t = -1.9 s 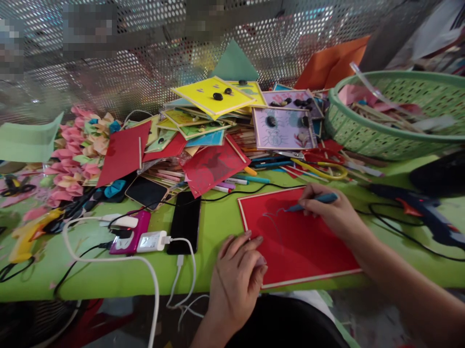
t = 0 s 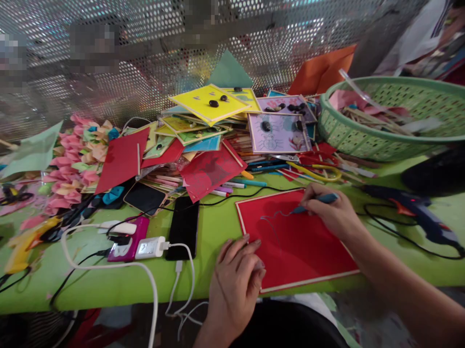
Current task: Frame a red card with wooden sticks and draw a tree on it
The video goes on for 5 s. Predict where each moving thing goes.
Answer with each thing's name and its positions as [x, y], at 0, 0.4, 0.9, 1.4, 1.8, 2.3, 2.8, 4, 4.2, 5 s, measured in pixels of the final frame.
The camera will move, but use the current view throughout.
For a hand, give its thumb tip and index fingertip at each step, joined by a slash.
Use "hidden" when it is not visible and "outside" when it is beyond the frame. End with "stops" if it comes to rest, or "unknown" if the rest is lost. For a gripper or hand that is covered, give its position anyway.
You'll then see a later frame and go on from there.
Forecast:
blue marker pen: [314, 204] [313, 205] [314, 204] [314, 202] [316, 201] [323, 200] [326, 201] [324, 204] [324, 205] [323, 208]
right hand: [304, 203]/[307, 207] [304, 202]/[306, 207] [303, 201]/[305, 205] [305, 200]/[307, 204] [308, 199]/[310, 203] [311, 198]/[314, 203] [317, 199]/[321, 206] [313, 202]/[316, 206] [313, 203]/[316, 207] [311, 208]/[316, 213]

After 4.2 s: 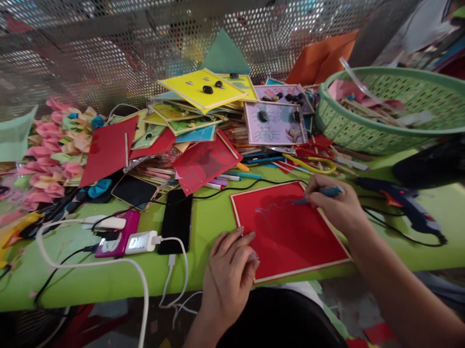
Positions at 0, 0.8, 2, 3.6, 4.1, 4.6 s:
blue marker pen: [318, 197] [317, 200] [324, 219] hidden hidden [327, 231]
right hand: [307, 196]/[310, 199] [306, 201]/[310, 205] [312, 220]/[316, 224] unknown

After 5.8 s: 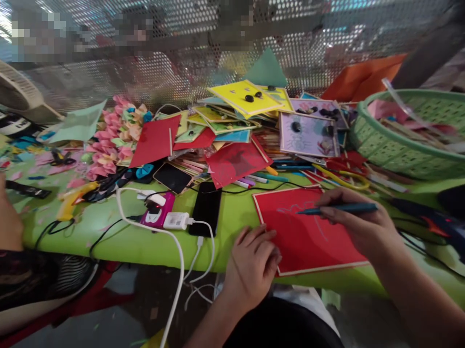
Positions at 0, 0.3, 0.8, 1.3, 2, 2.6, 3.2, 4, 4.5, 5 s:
blue marker pen: [337, 209] [320, 207] [323, 208] [319, 212] [316, 211] [314, 213] [308, 214] [304, 213] [297, 212] [294, 206]
right hand: [320, 208]/[320, 206] [305, 206]/[307, 206] [308, 211]/[308, 207] [303, 209]/[308, 214] [301, 209]/[307, 213] [299, 211]/[306, 216] [294, 213]/[299, 216] [290, 211]/[296, 214] [283, 212]/[290, 213] [282, 207]/[288, 208]

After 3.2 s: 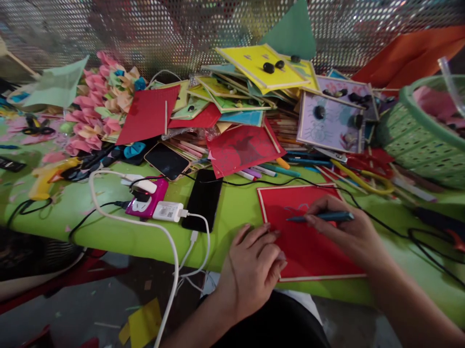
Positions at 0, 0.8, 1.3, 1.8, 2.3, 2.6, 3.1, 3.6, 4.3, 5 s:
blue marker pen: [320, 217] [315, 215] [308, 214] [304, 207] [307, 203] [307, 201] [312, 199] [319, 200] [323, 195] [334, 195]
right hand: [304, 214]/[308, 218] [299, 212]/[304, 215] [291, 212]/[297, 214] [290, 207]/[296, 207] [293, 203]/[298, 203] [295, 201]/[298, 199] [299, 197]/[304, 198] [304, 198]/[310, 200] [309, 194]/[312, 195] [319, 191]/[323, 193]

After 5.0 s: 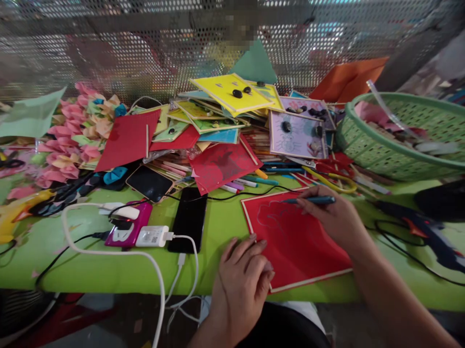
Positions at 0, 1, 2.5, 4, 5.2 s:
blue marker pen: [309, 200] [317, 198] [326, 198] [339, 205] [336, 210]
right hand: [295, 198]/[300, 199] [304, 195]/[308, 198] [312, 193]/[317, 199] [327, 200]/[331, 205] [327, 207]/[328, 212]

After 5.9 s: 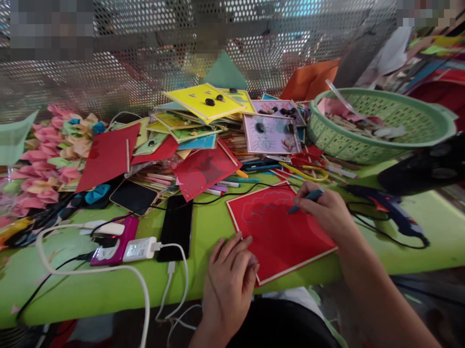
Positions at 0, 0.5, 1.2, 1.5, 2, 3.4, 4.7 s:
blue marker pen: [305, 202] [306, 201] [311, 262] [296, 265] [292, 265] [339, 249] [355, 246]
right hand: [297, 200]/[300, 204] [297, 199]/[300, 203] [295, 258]/[299, 259] [283, 265]/[286, 267] [282, 264]/[284, 267] [325, 244]/[328, 247] [340, 238]/[342, 242]

